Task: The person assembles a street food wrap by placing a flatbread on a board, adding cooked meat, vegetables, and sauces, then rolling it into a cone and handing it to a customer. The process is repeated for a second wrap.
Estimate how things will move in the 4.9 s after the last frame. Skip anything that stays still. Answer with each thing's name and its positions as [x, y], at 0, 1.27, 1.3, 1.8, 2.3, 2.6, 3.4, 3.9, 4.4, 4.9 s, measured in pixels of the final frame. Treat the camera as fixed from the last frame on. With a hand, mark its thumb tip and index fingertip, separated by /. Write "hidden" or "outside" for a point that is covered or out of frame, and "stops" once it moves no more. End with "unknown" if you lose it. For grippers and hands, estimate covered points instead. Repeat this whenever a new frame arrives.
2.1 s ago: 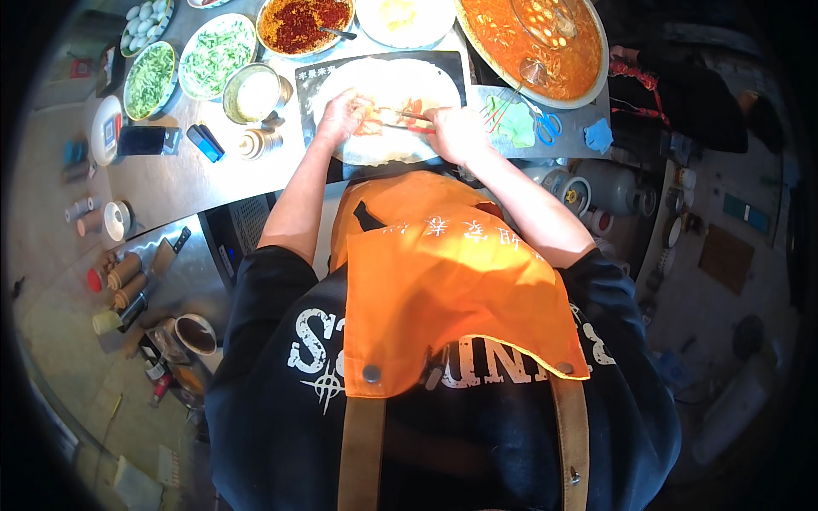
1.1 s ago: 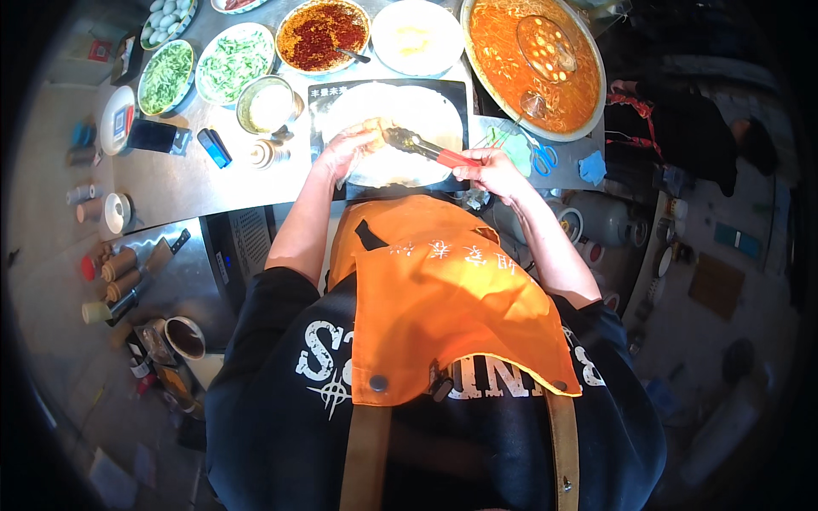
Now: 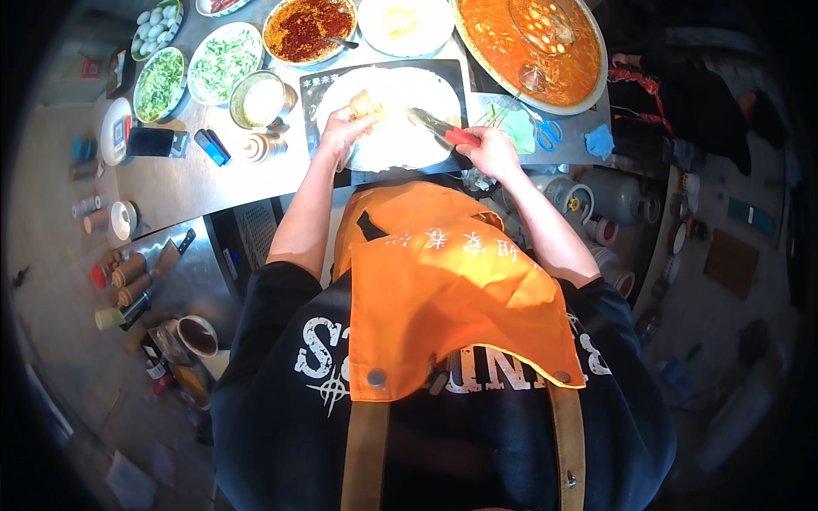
red-handled metal tongs: [444, 129] [425, 133] [429, 133] [416, 129] [429, 134] [435, 131] [412, 128] [421, 131] [431, 104] [562, 109]
piece of cooked meat: [366, 106] [365, 112] [365, 112] [367, 118] [368, 121] [367, 117] [369, 124] [375, 124] [395, 119] [395, 119]
left hand: [376, 118]/[376, 106] [369, 117]/[366, 105] [367, 116]/[364, 105] [375, 126]/[377, 113] [371, 124]/[370, 115] [368, 128]/[370, 119] [370, 128]/[373, 122] [376, 126]/[373, 120] [377, 127]/[363, 125] [498, 132]/[488, 118]
right hand: [459, 151]/[464, 136] [442, 157]/[447, 145] [445, 156]/[449, 146] [438, 151]/[440, 140] [450, 152]/[453, 140] [452, 158]/[456, 141] [437, 150]/[440, 134] [443, 151]/[445, 137] [451, 129]/[452, 108] [570, 139]/[570, 127]

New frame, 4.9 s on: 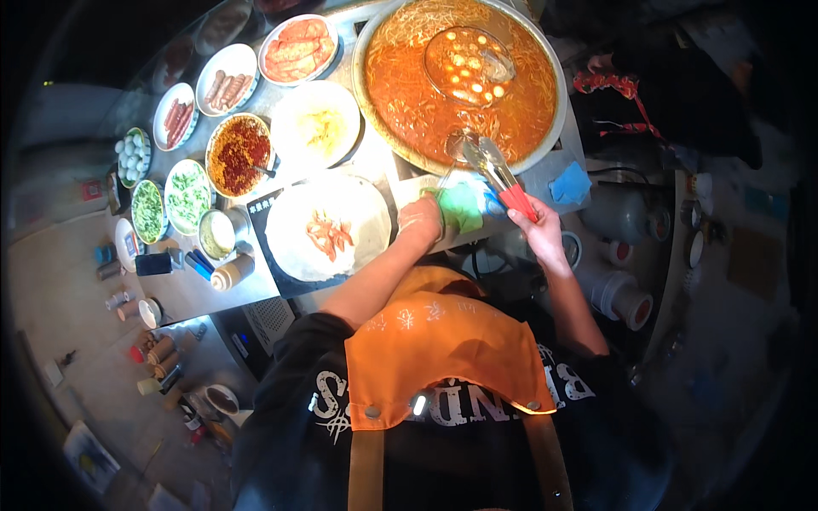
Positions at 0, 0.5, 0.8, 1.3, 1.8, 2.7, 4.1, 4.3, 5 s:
red-handled metal tongs: [498, 176] [492, 169] [469, 158] [424, 94] [438, 67] [454, 114] [448, 101] [429, 103] [489, 94]
metal strainer ladle: [460, 151] [418, 77] [393, 40] [394, 73] [378, 69] [391, 72] [399, 109] [403, 109] [448, 95]
portion of stewed vegetable strips: hidden hidden hidden [404, 82] [391, 75] [400, 67] [409, 100] [411, 101] [453, 87]
left hand: [436, 217]/[426, 201] [374, 53]/[368, 52] [347, 54]/[347, 51] [334, 95]/[337, 88] [337, 100]/[340, 99] [355, 118]/[369, 118] [377, 163]/[391, 159] [384, 159]/[393, 161] [372, 122]/[368, 115]
right hand: [510, 212]/[513, 194] [502, 199]/[505, 179] [480, 185]/[483, 166] [431, 100]/[443, 99] [461, 80]/[462, 66] [468, 125]/[475, 117] [463, 111]/[470, 91] [448, 106]/[460, 94] [515, 98]/[512, 84]

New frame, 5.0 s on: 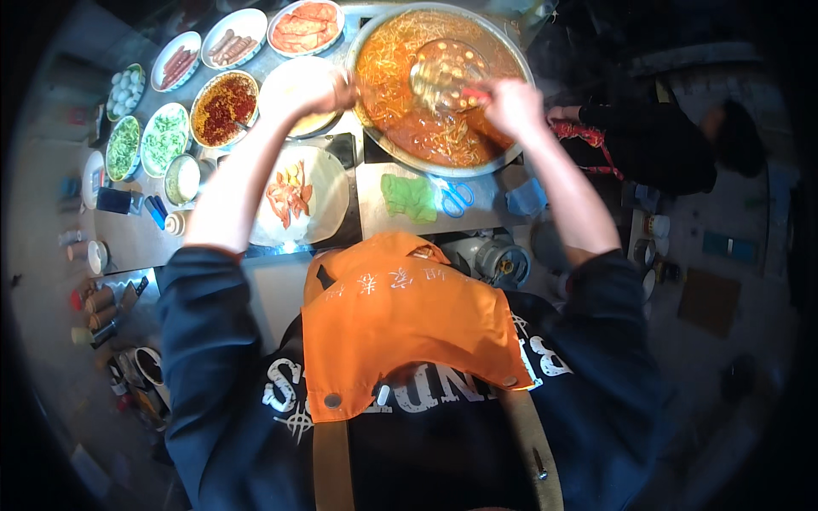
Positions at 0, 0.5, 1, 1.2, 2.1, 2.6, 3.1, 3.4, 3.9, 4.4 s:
red-handled metal tongs: [465, 92] [503, 64] [515, 73] [483, 101] [318, 212] [317, 201] [304, 208] [316, 200] [407, 117] [430, 89]
metal strainer ladle: [429, 84] [447, 52] [453, 54] [434, 93] [239, 226] [230, 218] [233, 222] [254, 178] [362, 91] [368, 95]
portion of stewed vegetable strips: [435, 84] [450, 51] [472, 49] [456, 89] [295, 196] stops
left hand: [357, 91]/[355, 87] [360, 59]/[369, 55] [377, 57]/[378, 60] [376, 97]/[378, 96] [239, 243]/[239, 227] [242, 246]/[241, 229] [248, 260]/[246, 244] [261, 239]/[259, 220] [350, 141]/[347, 130] [351, 146]/[350, 137]
right hand: [488, 99]/[488, 88] [522, 82]/[523, 62] [534, 98]/[538, 78] [505, 119]/[508, 100] [326, 227]/[334, 210] [320, 220]/[333, 201] [320, 227]/[326, 204] [340, 216]/[340, 194] [429, 120]/[435, 116] [453, 105]/[453, 87]

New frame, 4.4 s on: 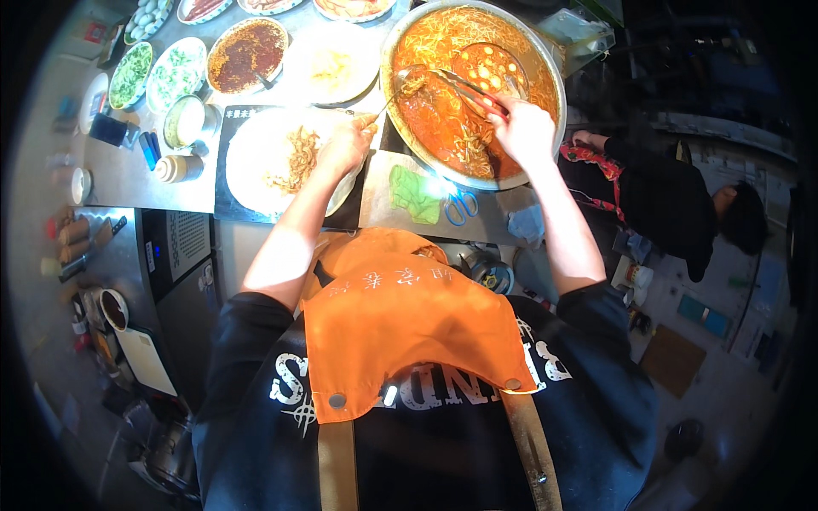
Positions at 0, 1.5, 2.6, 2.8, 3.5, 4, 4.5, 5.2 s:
red-handled metal tongs: [470, 92] [420, 144] [318, 55] [317, 56] [337, 40] [341, 39] [308, 178] [169, 79]
metal strainer ladle: [408, 82] [406, 100] stops
bunch of shredded potato: hidden hidden hidden [314, 58] [326, 45] [299, 28] [284, 148] hidden
left hand: [371, 128]/[372, 118] [283, 167]/[286, 154] [218, 200]/[220, 190] [217, 198]/[219, 187] [212, 204]/[215, 192] [240, 192]/[245, 181] [217, 207]/[220, 197] [168, 216]/[171, 205]
right hand: [489, 115]/[494, 98] [439, 189]/[449, 168] [330, 64]/[352, 66] [325, 64]/[350, 59] [353, 43]/[365, 34] [373, 67]/[399, 43] [316, 207]/[330, 189] [193, 71]/[197, 59]

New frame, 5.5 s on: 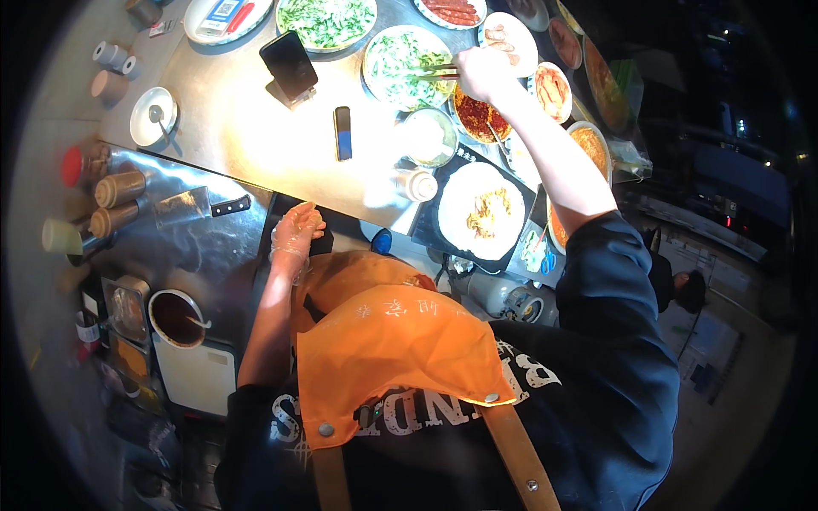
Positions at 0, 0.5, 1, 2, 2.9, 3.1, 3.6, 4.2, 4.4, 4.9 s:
red-handled metal tongs: [435, 73] [446, 56] [515, 105] [525, 230] [536, 172] stops
squeeze bottle of tan sauce: [414, 185] [414, 185] [414, 185] [414, 185] [454, 220] [529, 223] [566, 268] [568, 278] [576, 267] [577, 248]
bunch of shredded cucumber: [406, 73] [412, 54] [484, 90] [514, 217] hidden hidden hidden hidden hidden hidden
left hand: [318, 215]/[314, 204] [323, 207]/[321, 195] [405, 226]/[405, 212] [447, 224]/[439, 209] [298, 275]/[292, 262] [296, 272]/[291, 257] [334, 273]/[329, 258] [392, 294]/[380, 276] stops
right hand: [468, 71]/[467, 67] [475, 62]/[475, 58] [533, 129]/[539, 114] [528, 255]/[538, 238] [474, 207]/[464, 194] [515, 219]/[530, 211] [557, 256]/[578, 253] [552, 265]/[570, 254] [559, 250]/[578, 240] [563, 231]/[581, 222]

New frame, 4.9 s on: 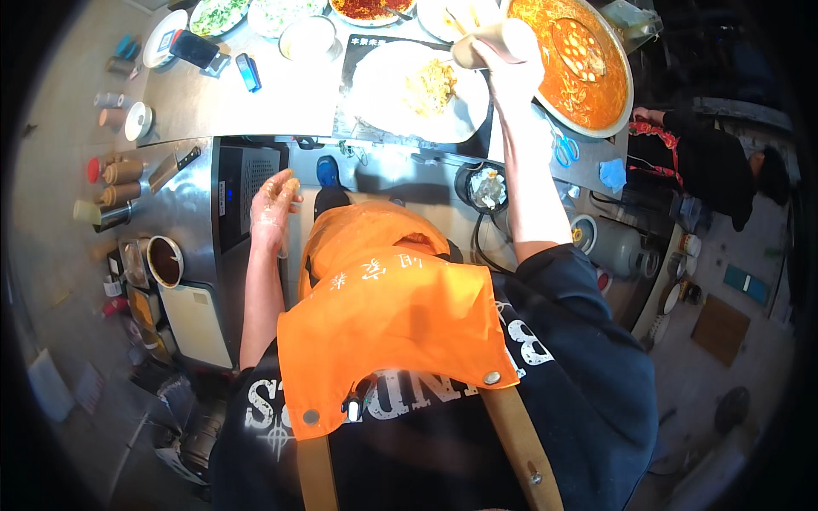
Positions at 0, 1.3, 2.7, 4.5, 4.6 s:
red-handled metal tongs: [460, 22] [460, 22] [460, 22] [464, 60] [459, 71]
squeeze bottle of tan sauce: [493, 46] [299, 79] stops
left hand: [296, 183]/[292, 172] [242, 126]/[246, 118] [239, 122]/[245, 111] [401, 124]/[387, 100] [416, 123]/[397, 93]
right hand: [478, 44]/[509, 30] [330, 43]/[335, 43] [328, 48]/[332, 52] [465, 80]/[475, 65] [463, 95]/[472, 76]

